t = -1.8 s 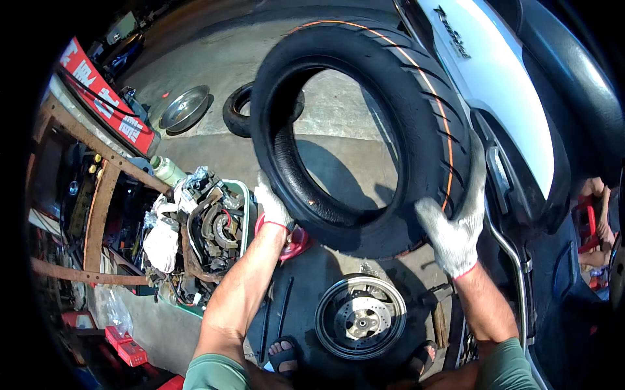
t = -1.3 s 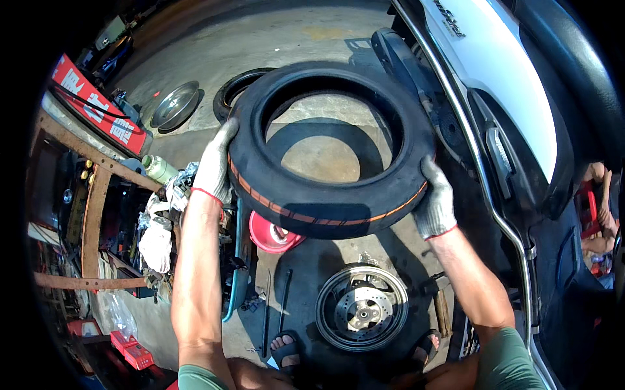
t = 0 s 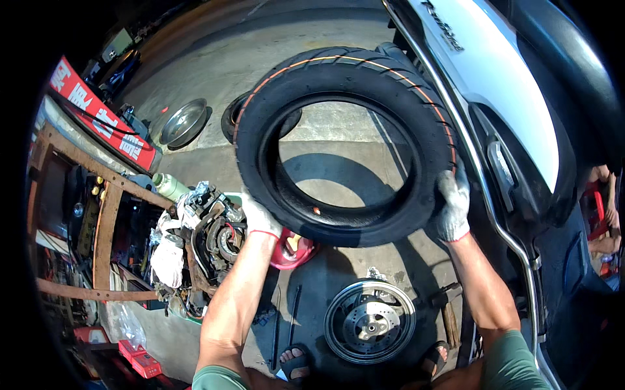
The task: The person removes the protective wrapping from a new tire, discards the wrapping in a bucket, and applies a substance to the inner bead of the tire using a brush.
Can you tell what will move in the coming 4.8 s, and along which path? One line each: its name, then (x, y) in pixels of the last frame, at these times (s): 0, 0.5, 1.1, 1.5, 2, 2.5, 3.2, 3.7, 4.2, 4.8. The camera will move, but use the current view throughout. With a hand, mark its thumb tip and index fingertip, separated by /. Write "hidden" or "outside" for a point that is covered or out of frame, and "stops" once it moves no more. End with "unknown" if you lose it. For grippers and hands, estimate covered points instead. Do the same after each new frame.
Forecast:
new black tire with orange stripe: (346, 146) (345, 140) (376, 149) (338, 179) (351, 148) (370, 144) (363, 154) (350, 162) (348, 158) (342, 154)
small orange wrapping scrap: (316, 210) (316, 210) hidden hidden hidden hidden hidden hidden hidden (393, 154)
left hand: (245, 177)/(263, 164) (259, 174)/(275, 164) (302, 150)/(305, 147) (313, 127)/(299, 124) (268, 165)/(283, 157) (329, 189)/(316, 180) (342, 138)/(319, 127) (362, 157)/(327, 119) (356, 156)/(331, 122) (344, 150)/(323, 120)
right hand: (442, 170)/(445, 149) (447, 189)/(474, 151) (407, 192)/(443, 159) (407, 205)/(391, 208) (418, 169)/(424, 157) (399, 177)/(436, 141) (382, 222)/(416, 178) (379, 211)/(378, 202) (330, 189)/(331, 183) (392, 165)/(394, 160)

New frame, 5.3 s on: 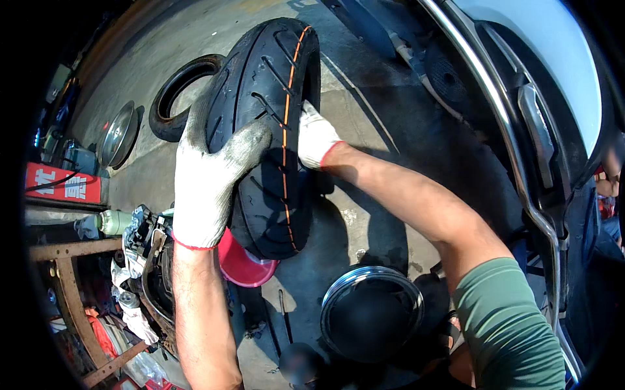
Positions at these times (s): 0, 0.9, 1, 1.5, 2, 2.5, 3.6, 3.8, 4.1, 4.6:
new black tire with orange stripe: (266, 138) (254, 140) (253, 142) (247, 147) (249, 145) (229, 157) (257, 144) (245, 138) (251, 127) (255, 121)
paintbrush with red-tipped pale handle: (247, 258) (247, 258) (247, 258) (247, 258) (247, 258) (247, 258) (254, 271) (256, 273) (314, 252) (302, 76)
left hand: (256, 138)/(219, 96) (239, 140)/(210, 101) (237, 142)/(204, 105) (235, 145)/(203, 106) (234, 142)/(205, 105) (236, 125)/(202, 97) (231, 84)/(194, 83) (206, 87)/(195, 78) (218, 79)/(171, 61) (197, 68)/(180, 54)
right hand: (291, 143)/(289, 130) (352, 139)/(353, 132) (307, 158)/(306, 149) (282, 165)/(284, 157) (383, 142)/(385, 140) (352, 149)/(353, 142) (234, 262)/(235, 254) (270, 271)/(269, 262) (355, 238)/(339, 236) (331, 83)/(319, 77)

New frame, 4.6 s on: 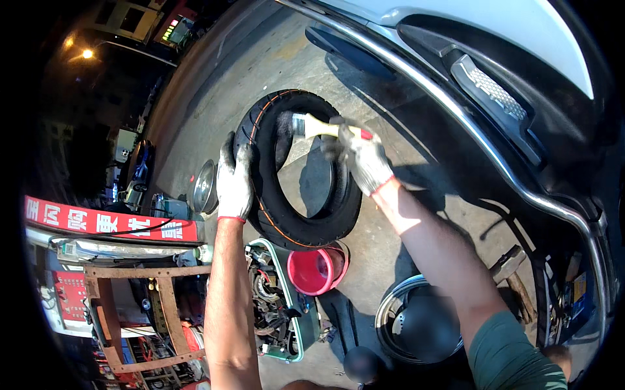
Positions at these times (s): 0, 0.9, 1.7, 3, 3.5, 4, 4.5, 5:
new black tire with orange stripe: (299, 168) (298, 168) (300, 168) (305, 165) (308, 152) (314, 181) (308, 176) (312, 172)
paintbrush with red-tipped pale handle: (320, 128) (350, 207) (360, 185) (369, 131) (415, 145) (415, 153) (372, 190) (365, 114)
left hand: (245, 146)/(233, 134) (248, 140)/(234, 127) (253, 136)/(237, 125) (263, 130)/(241, 121) (282, 125)/(269, 97) (268, 149)/(249, 133) (268, 158)/(243, 131) (272, 150)/(252, 125)
right hand: (343, 126)/(336, 122) (363, 186)/(360, 191) (371, 188)/(368, 183) (374, 134)/(373, 131) (425, 151)/(425, 139) (430, 156)/(427, 145) (381, 192)/(378, 186) (377, 126)/(376, 117)

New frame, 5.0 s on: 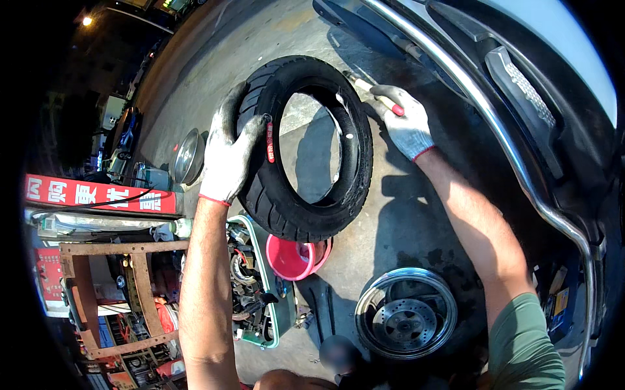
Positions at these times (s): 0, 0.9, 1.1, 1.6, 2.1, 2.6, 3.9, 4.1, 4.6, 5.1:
new black tire with orange stripe: (304, 148) (306, 148) (304, 149) (306, 149) (309, 149) (299, 161) hidden hidden hidden hidden
paintbrush with red-tipped pale handle: (371, 91) (324, 112) (341, 164) (354, 177) (354, 173) (364, 228) hidden hidden hidden hidden
left hand: (262, 119)/(242, 90) (258, 116)/(245, 88) (244, 116)/(239, 92) unknown
right hand: (379, 107)/(380, 97) (344, 122)/(339, 112) (359, 155)/(349, 145) (380, 157)/(368, 166) (384, 155)/(377, 161) (370, 236)/(364, 220) (389, 146)/(377, 136) (363, 154)/(348, 139) (364, 165)/(359, 156) (425, 147)/(419, 140)

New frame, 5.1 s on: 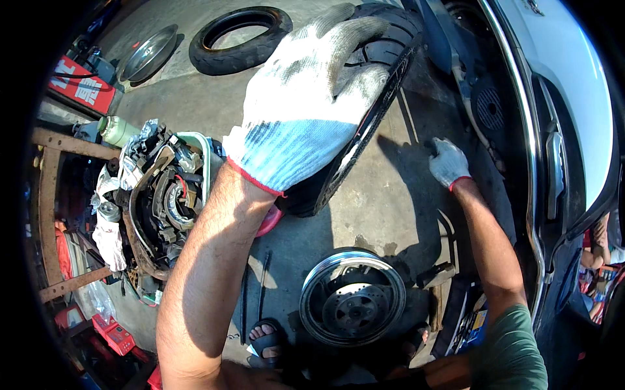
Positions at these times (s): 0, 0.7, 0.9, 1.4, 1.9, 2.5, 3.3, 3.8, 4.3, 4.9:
new black tire with orange stripe: hidden hidden hidden hidden hidden (435, 90) (405, 85) (389, 119) (373, 128) (372, 131)
right hand: (428, 150)/(422, 142) (347, 140)/(342, 122) (355, 143)/(352, 133) (403, 140)/(393, 139) (360, 140)/(361, 133) (333, 122)/(343, 112) (409, 161)/(406, 160) (451, 179)/(454, 172) (448, 218)/(447, 206) (366, 278)/(363, 276)

